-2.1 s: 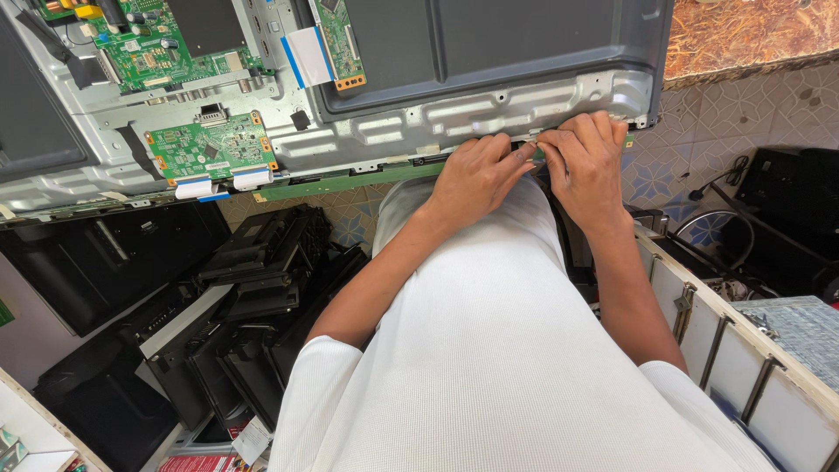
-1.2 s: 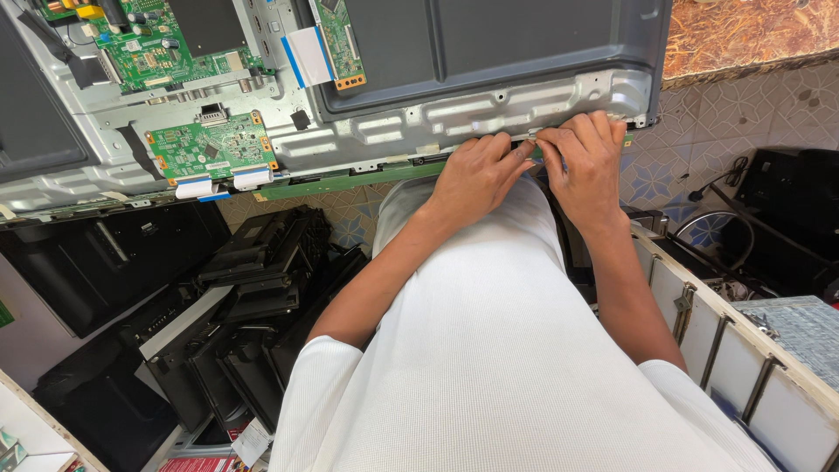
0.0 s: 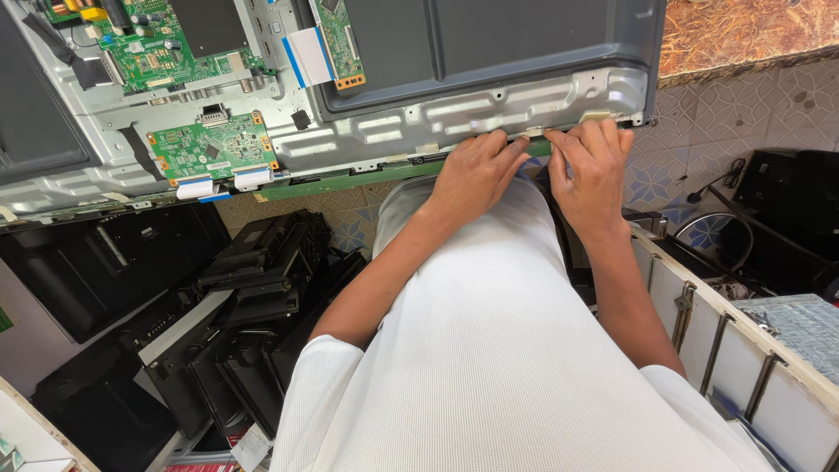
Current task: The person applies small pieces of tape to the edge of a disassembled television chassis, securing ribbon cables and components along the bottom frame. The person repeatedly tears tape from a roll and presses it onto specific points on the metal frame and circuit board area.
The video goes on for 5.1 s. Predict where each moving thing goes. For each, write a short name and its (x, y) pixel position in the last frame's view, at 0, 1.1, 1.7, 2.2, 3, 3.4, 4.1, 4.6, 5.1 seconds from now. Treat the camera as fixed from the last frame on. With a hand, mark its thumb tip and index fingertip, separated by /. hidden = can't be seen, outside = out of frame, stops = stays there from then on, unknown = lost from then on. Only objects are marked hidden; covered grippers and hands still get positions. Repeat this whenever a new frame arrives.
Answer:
roll of masking tape: hidden hidden outside outside outside outside outside (546, 4) (512, 28)
long green circuit strip: (426, 169) (426, 169) (424, 170) (423, 168) (436, 167) (406, 167) stops
small piece of tape: (535, 132) (524, 136) (515, 144) (524, 135) hidden hidden hidden hidden hidden
left hand: (525, 158)/(525, 141) (512, 152)/(513, 146) (506, 154)/(510, 149) (503, 158)/(510, 150) (533, 155)/(542, 147) (696, 28)/(739, 0) outside (600, 32)/(602, 28) (539, 61)/(554, 73)
right hand: (554, 139)/(546, 137) (532, 167)/(531, 187) (518, 169)/(521, 188) (542, 158)/(539, 181) (730, 14)/outside (741, 4)/(752, 11) (717, 8)/(733, 22) (658, 20)/outside (591, 53)/(590, 59)

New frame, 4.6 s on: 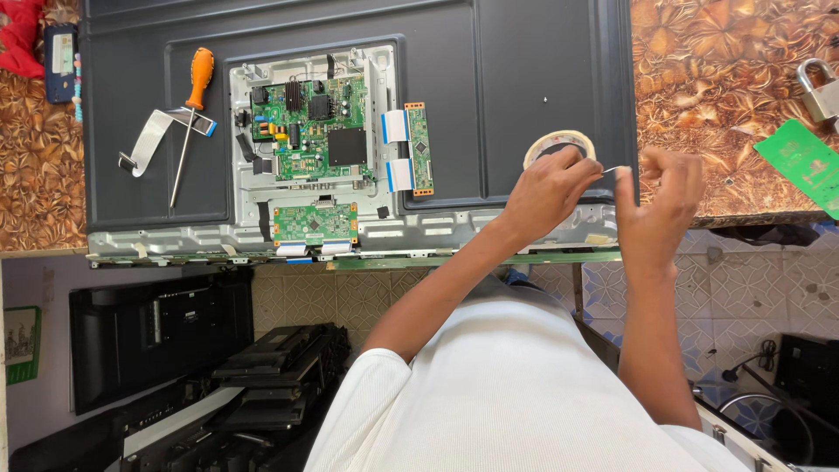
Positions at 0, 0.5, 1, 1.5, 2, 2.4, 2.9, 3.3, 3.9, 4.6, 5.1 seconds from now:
roll of masking tape: (560, 160) (539, 169) (542, 174) (539, 171) (497, 166) (498, 182) stops
long green circuit strip: (446, 261) (446, 261) (446, 261) (446, 261) (446, 261) (446, 261) (446, 261) (446, 261) (446, 261) (446, 261) (483, 263)
small piece of tape: hidden hidden hidden (597, 203) (581, 235) (542, 250) (484, 276) (460, 298) (349, 296) (395, 265) (384, 256)
left hand: (594, 176)/(594, 174) (556, 189)/(566, 195) (567, 201)/(576, 199) (560, 206)/(576, 200) (504, 186)/(531, 160) (522, 231)/(530, 215) (469, 275)/(474, 270) (456, 299)/(455, 294) (340, 297)/(341, 292) (367, 277)/(371, 267) (374, 279)/(378, 266)
right hand: (627, 170)/(642, 157) (589, 185)/(588, 186) (596, 199)/(593, 203) (614, 201)/(610, 199) (582, 231)/(588, 230) (544, 251)/(589, 222) (497, 282)/(500, 243) (471, 300)/(454, 270) (357, 300)/(354, 295) (403, 268)/(401, 265) (387, 267)/(387, 255)

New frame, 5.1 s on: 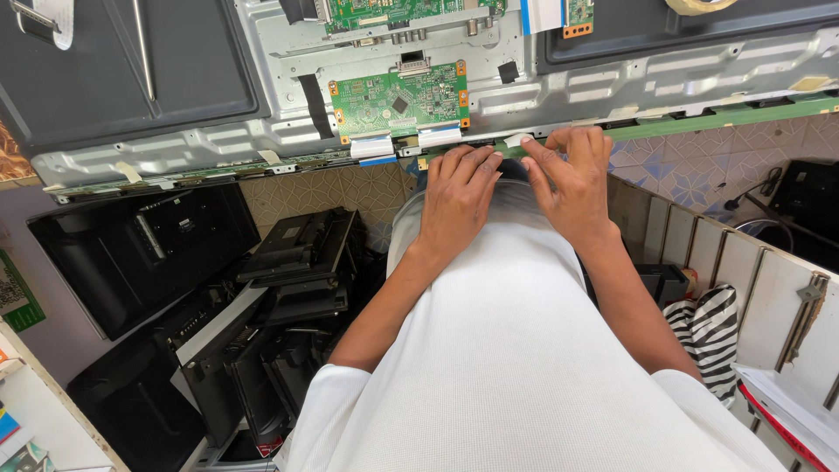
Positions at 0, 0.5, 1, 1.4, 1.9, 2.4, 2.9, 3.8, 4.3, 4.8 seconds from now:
left hand: (499, 173)/(502, 154) (496, 171)/(500, 154) (496, 168)/(502, 151) (497, 166)/(504, 149) (491, 169)/(505, 144) (492, 171)/(505, 139) (489, 169)/(505, 136) (488, 169)/(506, 133) (483, 173)/(501, 132) (484, 180)/(498, 134)
right hand: (524, 156)/(522, 137) (518, 154)/(516, 141) (513, 148)/(515, 142) (514, 147)/(515, 140) (516, 142)/(515, 136) (515, 143)/(513, 136) (530, 136)/(525, 126) (542, 147)/(514, 137) (568, 135)/(554, 133) (587, 115)/(572, 125)

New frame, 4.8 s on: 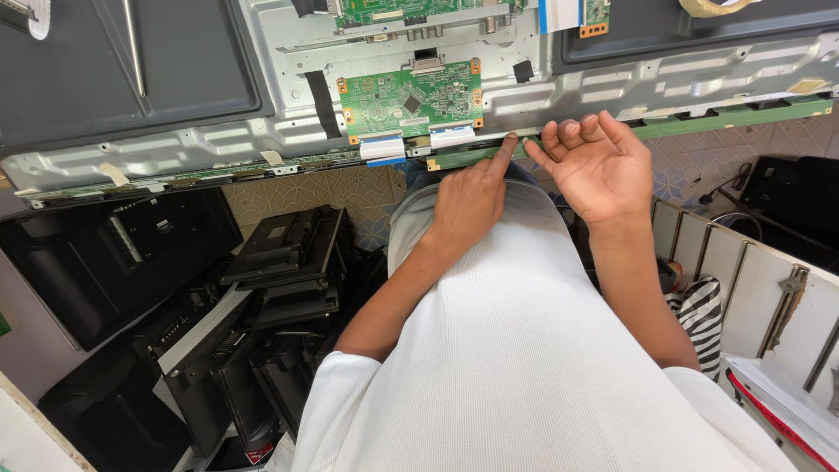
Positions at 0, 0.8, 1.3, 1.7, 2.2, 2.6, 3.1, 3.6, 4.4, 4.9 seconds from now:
long green circuit strip: (642, 130) (632, 134) (630, 133) (641, 133) (664, 129) (669, 127) (657, 130) stops
left hand: (496, 180)/(513, 134) (494, 186)/(514, 138) (497, 186)/(514, 139) (525, 195)/(508, 196) (479, 119)/(500, 145) (477, 121)/(503, 132) (471, 124)/(496, 128) (461, 130)/(484, 131) (466, 127)/(492, 130) (462, 137)/(492, 144)
right hand: (606, 117)/(592, 126) (518, 173)/(537, 184) (507, 167)/(526, 179) (541, 169)/(542, 185) (569, 167)/(559, 184) (590, 158)/(581, 181) (598, 161)/(598, 184) (597, 162)/(598, 181) (581, 171)/(584, 188) (558, 169)/(569, 182)

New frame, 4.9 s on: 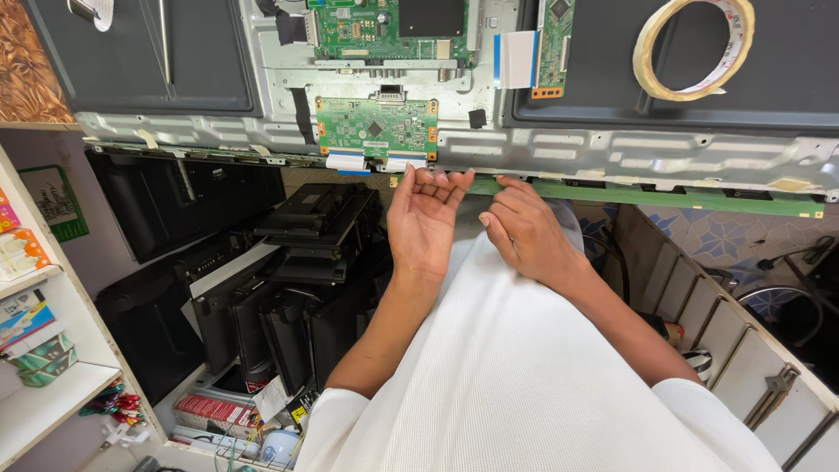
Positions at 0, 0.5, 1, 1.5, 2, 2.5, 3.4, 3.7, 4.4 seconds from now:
roll of masking tape: (694, 46) (694, 46) (694, 46) (694, 46) (694, 46) (691, 44) (614, 68) (620, 77) (640, 99)
long green circuit strip: (603, 194) (599, 192) (586, 192) (594, 192) stops
left hand: (406, 168)/(428, 181) (354, 192)/(376, 206) (335, 192)/(356, 205) (318, 198)/(341, 216) (444, 217)/(460, 229) (664, 98)/(657, 89) (658, 121)/(675, 107) (657, 132)/(667, 122) (623, 175)/(668, 178)
right hand: (481, 216)/(499, 228) (459, 205)/(481, 218) (482, 188)/(497, 213) (680, 133)/(672, 109) (693, 89)/(721, 84) (714, 104)/(724, 116) (691, 135)/(780, 113) (692, 124)/(684, 133) (686, 153)/(675, 159)

